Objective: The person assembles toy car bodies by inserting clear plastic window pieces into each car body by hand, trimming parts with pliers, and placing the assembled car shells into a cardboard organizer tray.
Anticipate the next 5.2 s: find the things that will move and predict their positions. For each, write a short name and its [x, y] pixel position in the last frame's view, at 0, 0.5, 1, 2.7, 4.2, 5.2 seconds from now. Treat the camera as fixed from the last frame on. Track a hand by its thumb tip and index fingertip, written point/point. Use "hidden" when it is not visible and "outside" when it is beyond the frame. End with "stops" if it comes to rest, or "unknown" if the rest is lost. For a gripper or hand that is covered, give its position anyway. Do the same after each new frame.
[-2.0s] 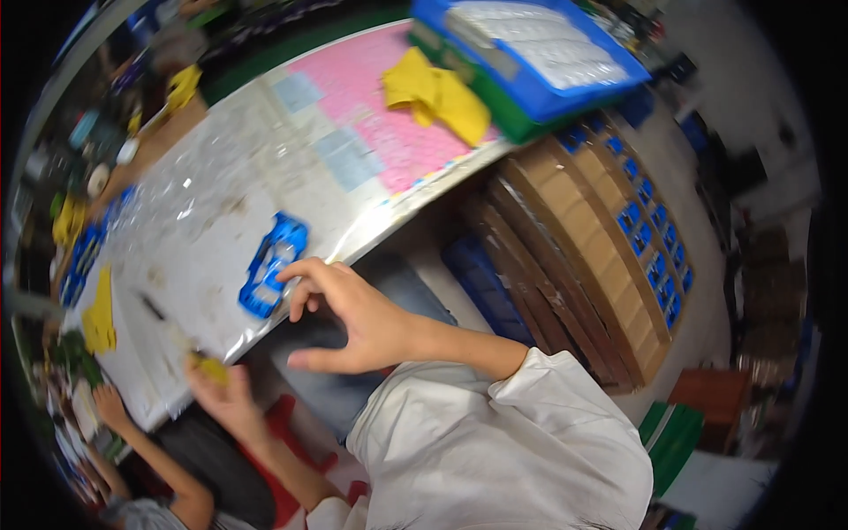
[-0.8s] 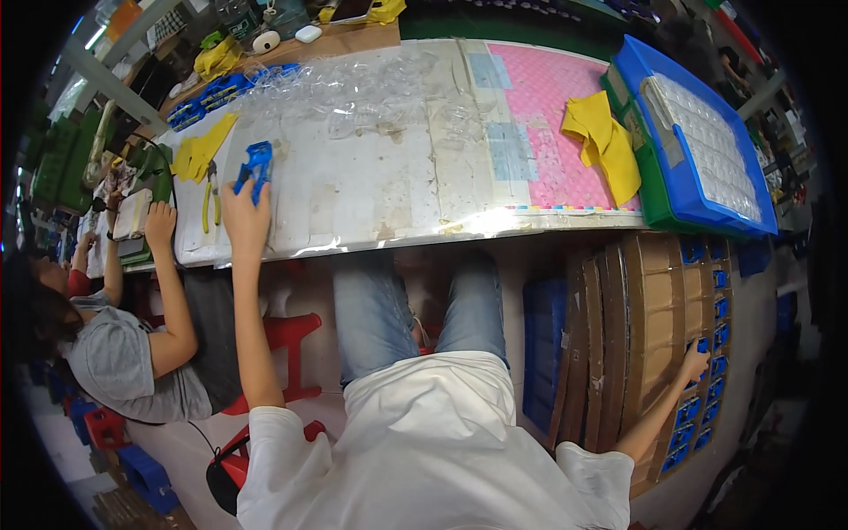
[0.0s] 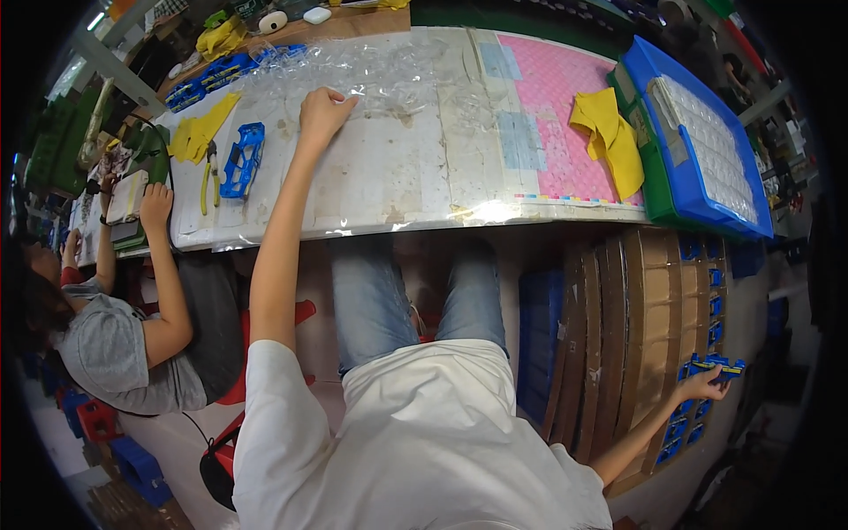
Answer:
blue toy car shell: [713, 368] [593, 310] [488, 286] [476, 315] [494, 310] [511, 329]
clear plastic window piece: [347, 99] [317, 81] [446, 217] [438, 263] [459, 249] [445, 261]
left hand: [353, 97]/[339, 101] [331, 81]/[324, 83] [412, 189]/[407, 189] [414, 264]/[407, 231] [425, 274]/[419, 275] [438, 291]/[451, 281]
right hand: [719, 363]/[727, 377] [626, 307]/[600, 260] [507, 282]/[478, 230] [494, 292]/[464, 276] [510, 298]/[490, 260] [552, 309]/[479, 277]

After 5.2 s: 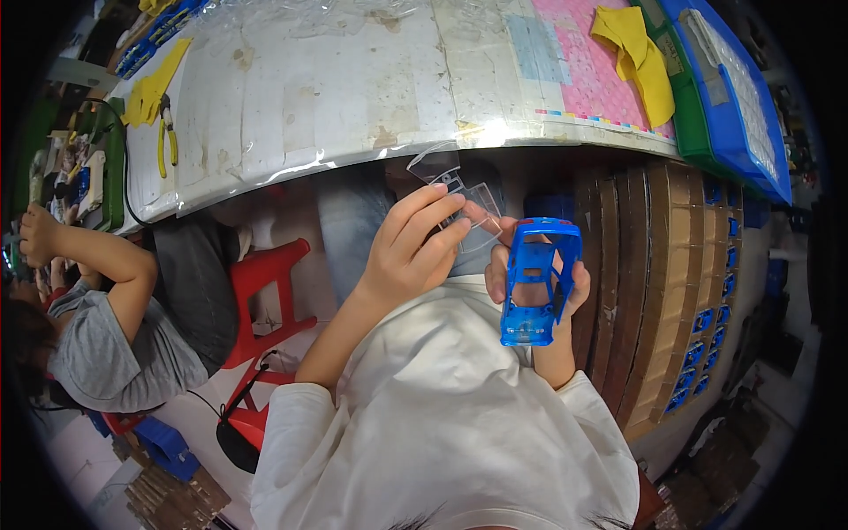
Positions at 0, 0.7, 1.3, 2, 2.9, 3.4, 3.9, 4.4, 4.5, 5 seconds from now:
blue toy car shell: [539, 281] [503, 94] [463, 128] [463, 126] [461, 125] [452, 142] [459, 167] [463, 176] stops
clear plastic window piece: [453, 193] [419, 161] [470, 144] [469, 137] [465, 135] [461, 153] [467, 174] [470, 179] stops
left hand: [446, 230]/[463, 219] [416, 191]/[413, 185] [463, 205]/[469, 196] [461, 186]/[464, 179] [471, 172]/[468, 153] [450, 129]/[432, 111] [453, 151]/[441, 147] [460, 155]/[452, 152] [457, 158]/[449, 154] [456, 168]/[441, 152]
right hand: [590, 260]/[497, 213] [499, 112]/[540, 80] [440, 181]/[510, 137] [437, 179]/[508, 140] [441, 178]/[503, 140] [428, 195]/[502, 162] [477, 179]/[477, 158] [483, 166]/[479, 156] [484, 168]/[480, 159] [474, 168]/[472, 161]

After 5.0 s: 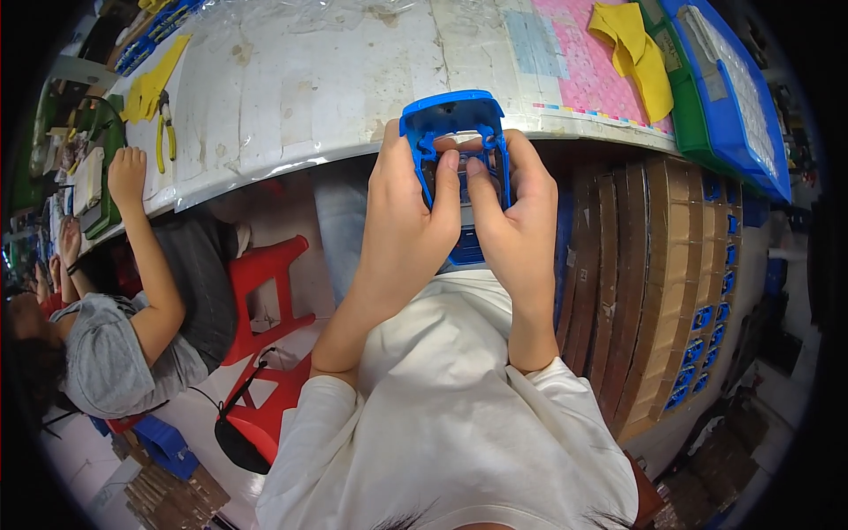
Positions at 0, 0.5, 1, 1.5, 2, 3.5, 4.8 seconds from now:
blue toy car shell: [456, 170] [443, 173] [438, 175] [445, 170] [449, 161] [434, 162] [417, 151]
clear plastic window piece: [462, 172] [449, 176] [449, 176] [455, 172] [458, 164] [440, 164] [419, 148]
left hand: [453, 159]/[438, 143] [440, 163]/[424, 145] [444, 160]/[432, 147] [439, 149]/[429, 136] [439, 143]/[429, 127] [450, 180]/[438, 158] [433, 163]/[422, 150]
right hand: [471, 159]/[469, 152] [459, 165]/[456, 158] [465, 166]/[463, 160] [466, 184]/[460, 166] [469, 181]/[458, 170] [454, 186]/[442, 167] [443, 164]/[431, 151]

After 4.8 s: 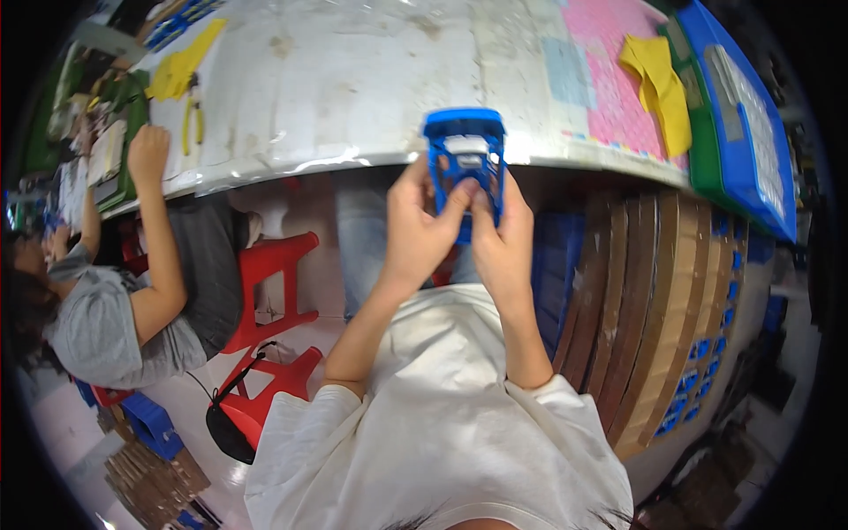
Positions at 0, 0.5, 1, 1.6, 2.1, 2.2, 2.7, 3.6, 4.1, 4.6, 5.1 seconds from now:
yellow-handled pliers: [193, 109] [193, 109] [202, 101] [571, 126] [540, 97] [535, 93] [444, 85] [433, 81] [439, 78] [425, 77] [465, 54]
blue toy car shell: [465, 170] [443, 113] [407, 81] [407, 81] [420, 95] [421, 96] [416, 98] [409, 100] [409, 101] [402, 100] [411, 97]
clear plastic window piece: [466, 167] [445, 118] [409, 86] [409, 86] [421, 101] [423, 102] [418, 108] [416, 112] [419, 112] [414, 112] [425, 107]
left hand: [476, 182]/[467, 169] [420, 134]/[391, 117] [204, 107]/[203, 117] [448, 152]/[408, 107] [428, 149]/[403, 120] [429, 149]/[405, 124] [435, 148]/[395, 125] stops
right hand: [485, 185]/[475, 170] [459, 132]/[453, 122] [447, 65]/[485, 57] [551, 99]/[534, 115] [517, 84]/[509, 81] [512, 80]/[497, 81] [423, 89]/[426, 99] [419, 82]/[420, 99] [424, 86]/[430, 95] [422, 83]/[424, 92] [456, 55]/[456, 71]

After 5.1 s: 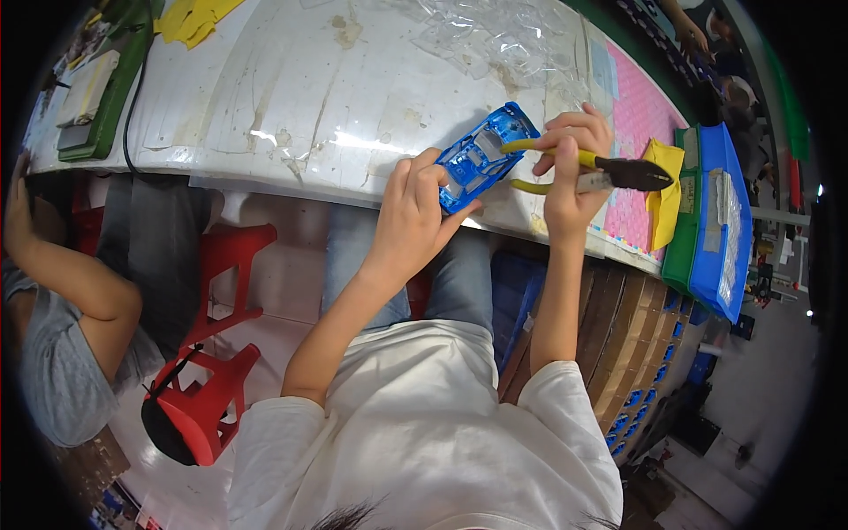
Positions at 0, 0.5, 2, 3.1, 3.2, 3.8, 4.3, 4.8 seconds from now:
yellow-handled pliers: [586, 168] [539, 155] [332, 97] [251, 73] stops
blue toy car shell: [482, 158] [478, 159] [143, 97] [143, 97] [143, 97] hidden hidden hidden
blue toy car shell: hidden hidden hidden [628, 400] [630, 400] [646, 372] [589, 314] [542, 338]
clear plastic window piece: hidden hidden hidden hidden hidden [546, 88] [501, 249] [510, 303]
left hand: [469, 204]/[443, 177] [470, 204]/[447, 174] [318, 132]/[291, 105] [524, 94]/[526, 73] [524, 87]/[525, 67] [530, 102]/[546, 99] [478, 260]/[498, 250] [482, 314]/[489, 304]
right hand: [545, 136]/[533, 147] [503, 132]/[502, 143] [486, 225]/[498, 194] [633, 385]/[632, 398] [634, 387]/[634, 401] [653, 392]/[666, 371] [620, 330]/[604, 265] [580, 348]/[527, 289]

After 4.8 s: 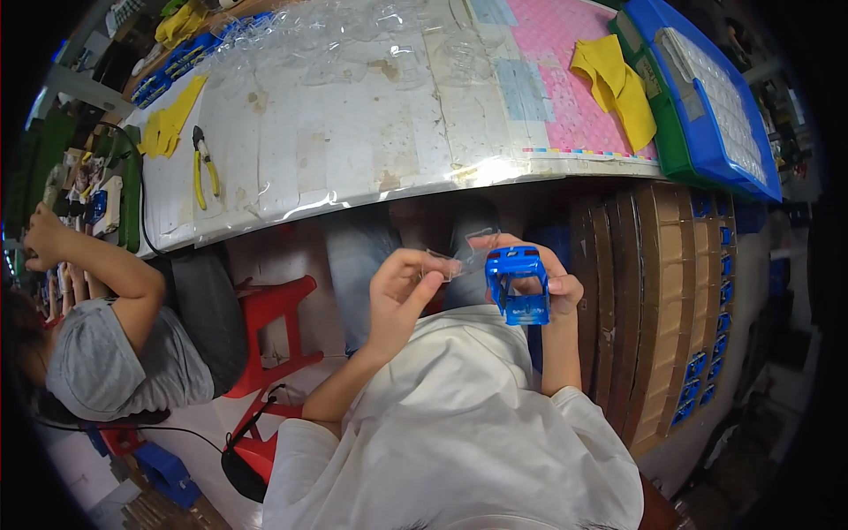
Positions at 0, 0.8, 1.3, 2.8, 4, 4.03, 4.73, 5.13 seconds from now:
blue toy car shell: [518, 284] [494, 306] [542, 257] [475, 178] [442, 210] [442, 211] [457, 222] [454, 220]
clear plastic window piece: [460, 257] [464, 281] [423, 187] [478, 191] [448, 219] [447, 220] [462, 228] [457, 226]
left hand: [434, 276]/[437, 264] [453, 293]/[491, 265] [422, 233]/[428, 224] [469, 232]/[473, 221] [433, 182]/[421, 184] [434, 184]/[422, 186] [448, 206]/[436, 195] [444, 200]/[427, 191]
right hand: [556, 280]/[488, 239] [528, 329]/[478, 286] [579, 253]/[524, 209] [449, 223]/[508, 184] [429, 273]/[498, 204] [446, 267]/[503, 195] [469, 211]/[467, 207] [468, 209]/[470, 207]

